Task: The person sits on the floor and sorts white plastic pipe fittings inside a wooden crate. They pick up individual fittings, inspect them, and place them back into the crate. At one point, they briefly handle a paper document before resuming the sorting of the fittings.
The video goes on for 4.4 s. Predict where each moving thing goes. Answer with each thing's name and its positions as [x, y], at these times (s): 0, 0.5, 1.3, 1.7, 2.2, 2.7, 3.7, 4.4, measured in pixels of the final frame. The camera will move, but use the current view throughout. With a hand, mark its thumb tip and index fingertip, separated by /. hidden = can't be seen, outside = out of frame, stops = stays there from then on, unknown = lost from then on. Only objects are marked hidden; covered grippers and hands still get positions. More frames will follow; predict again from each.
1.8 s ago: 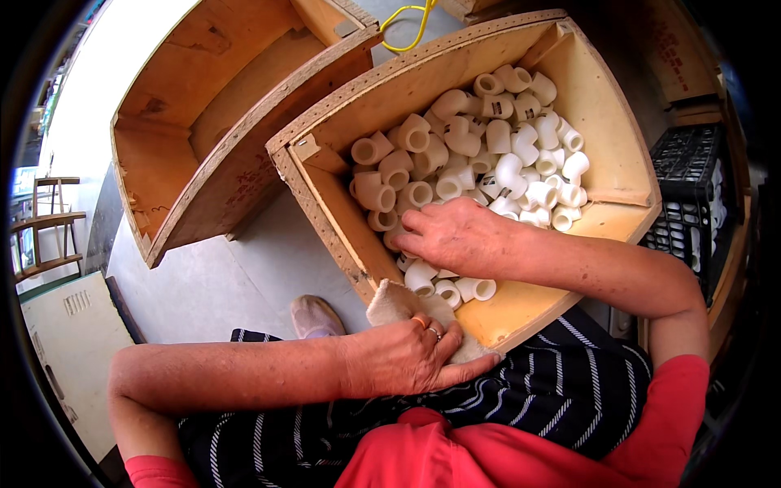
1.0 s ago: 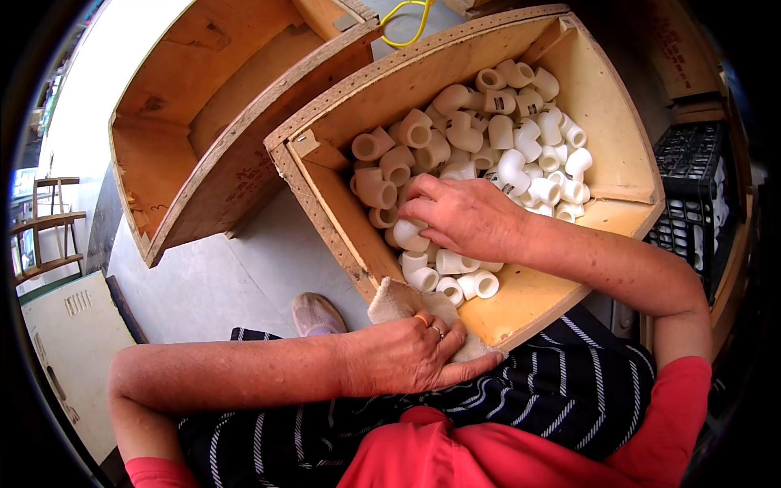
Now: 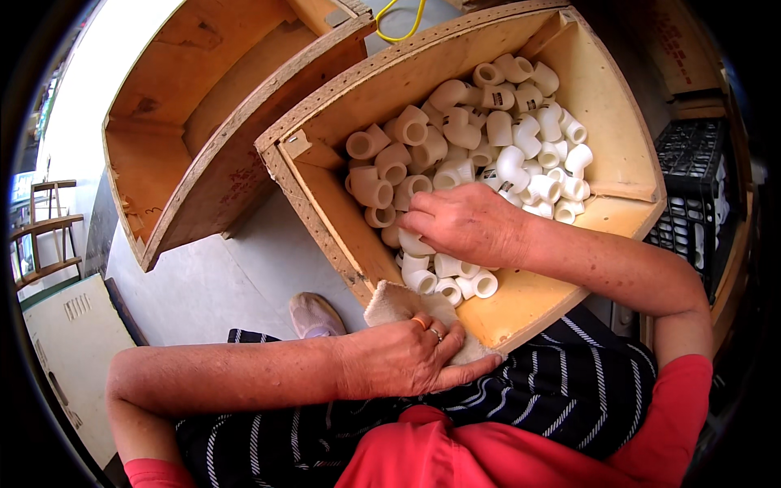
right hand: [433, 232]/[415, 223] [441, 230]/[440, 224] [467, 232]/[469, 224] [469, 242]/[472, 232] [470, 242]/[473, 232] [482, 216]/[483, 209] [488, 225]/[491, 213] [481, 227]/[485, 209]

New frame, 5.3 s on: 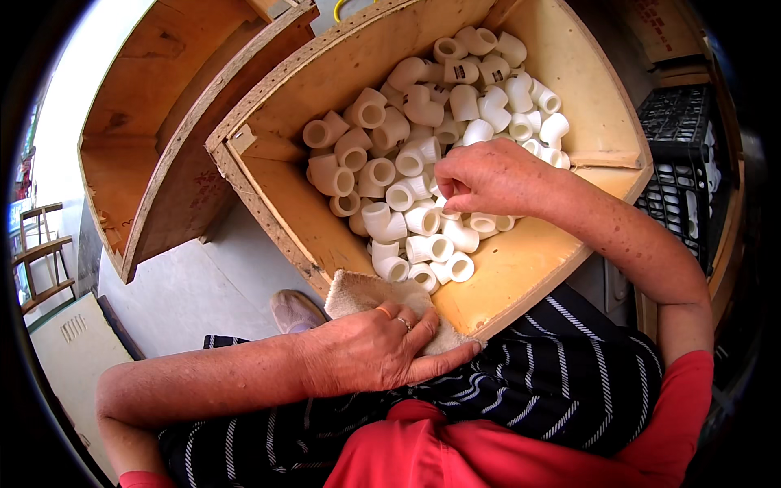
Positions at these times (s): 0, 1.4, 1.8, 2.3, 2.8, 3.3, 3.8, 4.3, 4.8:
right hand: [454, 206]/[456, 192] [454, 207]/[459, 193] [455, 208]/[459, 195] [456, 208]/[458, 194] [456, 208]/[457, 194] [456, 207]/[457, 193] [445, 149]/[448, 136] [443, 168]/[436, 145] [437, 159]/[435, 129]

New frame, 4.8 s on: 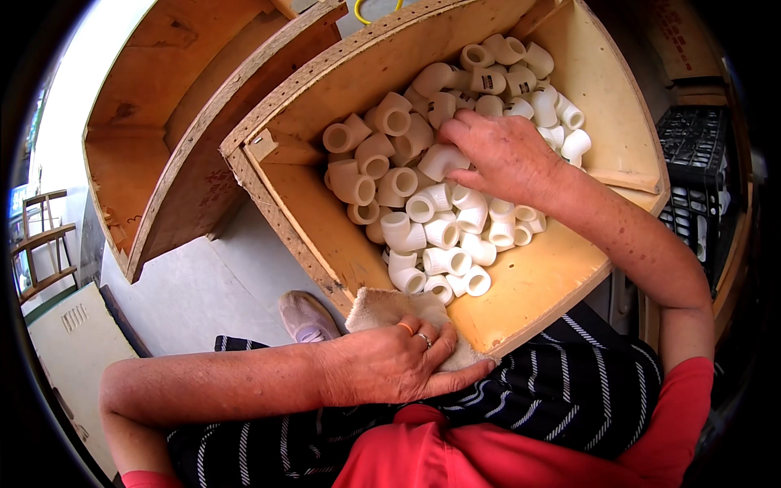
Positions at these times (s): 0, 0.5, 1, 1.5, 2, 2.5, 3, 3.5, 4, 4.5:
white plastic elbow fitting: [502, 144] [502, 144] [502, 144] [502, 144] [502, 144] [503, 154] [501, 162] [488, 164] [486, 171] [485, 170]
right hand: [459, 170]/[458, 139] [459, 166]/[461, 149] [453, 169]/[446, 150] [467, 162]/[464, 148] [501, 146]/[497, 136] [517, 168]/[506, 142] [508, 176]/[510, 150] [499, 174]/[494, 145] [497, 176]/[495, 148] [564, 147]/[564, 131]

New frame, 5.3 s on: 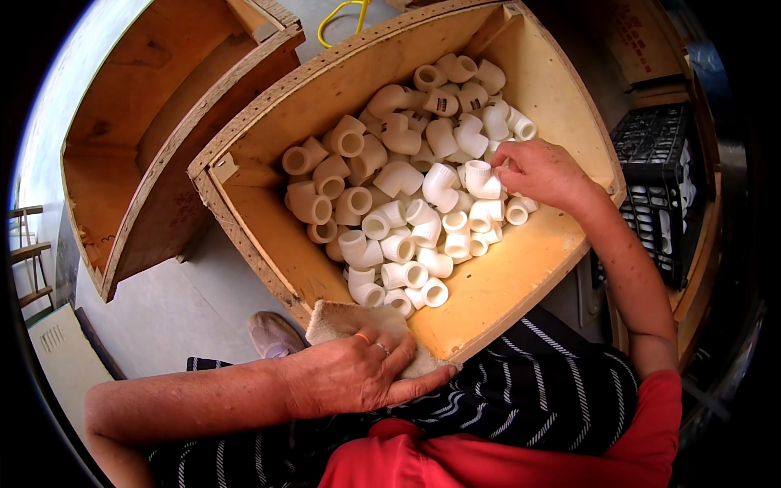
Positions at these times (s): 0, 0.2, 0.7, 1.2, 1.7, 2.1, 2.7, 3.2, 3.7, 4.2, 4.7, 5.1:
right hand: [503, 174]/[504, 171] [500, 171]/[502, 166] [490, 195]/[488, 173] [482, 186]/[490, 180] [482, 180]/[490, 181] [483, 179]/[492, 183] [480, 173]/[490, 173] [485, 157]/[485, 151] [456, 151]/[458, 131] [459, 112]/[460, 99] [449, 116]/[447, 103] [446, 112]/[449, 100]

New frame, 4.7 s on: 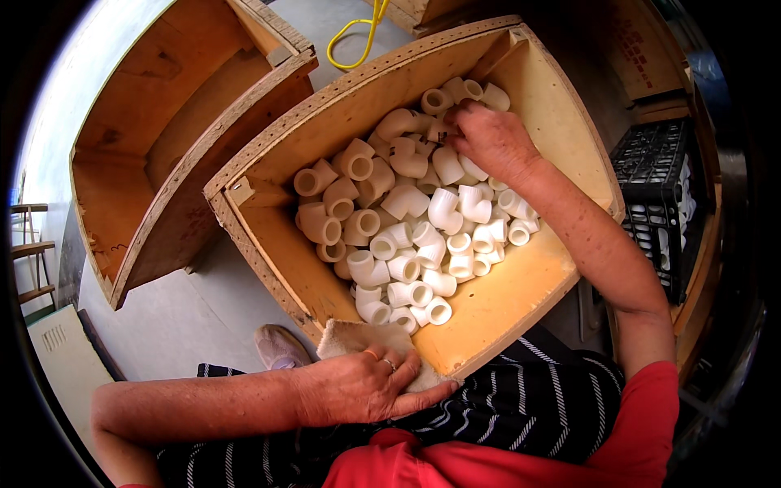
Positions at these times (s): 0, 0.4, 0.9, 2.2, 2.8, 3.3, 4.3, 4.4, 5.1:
right hand: [455, 139]/[453, 125] [452, 135]/[456, 123] [498, 102]/[499, 97] [491, 129]/[486, 113] [490, 128]/[484, 109] [495, 128]/[491, 112] [513, 163]/[514, 155] stops

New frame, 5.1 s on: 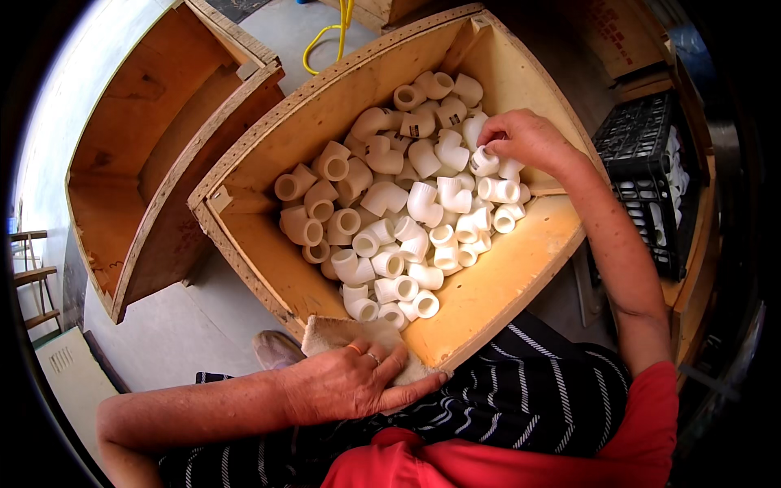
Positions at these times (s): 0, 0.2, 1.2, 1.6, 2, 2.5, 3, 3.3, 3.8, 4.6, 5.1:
right hand: [493, 148]/[488, 144] [487, 150]/[489, 143] [485, 159]/[497, 150] [486, 157]/[502, 156] [488, 154]/[504, 167] [490, 153]/[495, 170] [491, 124]/[485, 125] [482, 144]/[494, 147] [484, 186]/[498, 169] [507, 185]/[515, 169] [522, 209]/[513, 185]

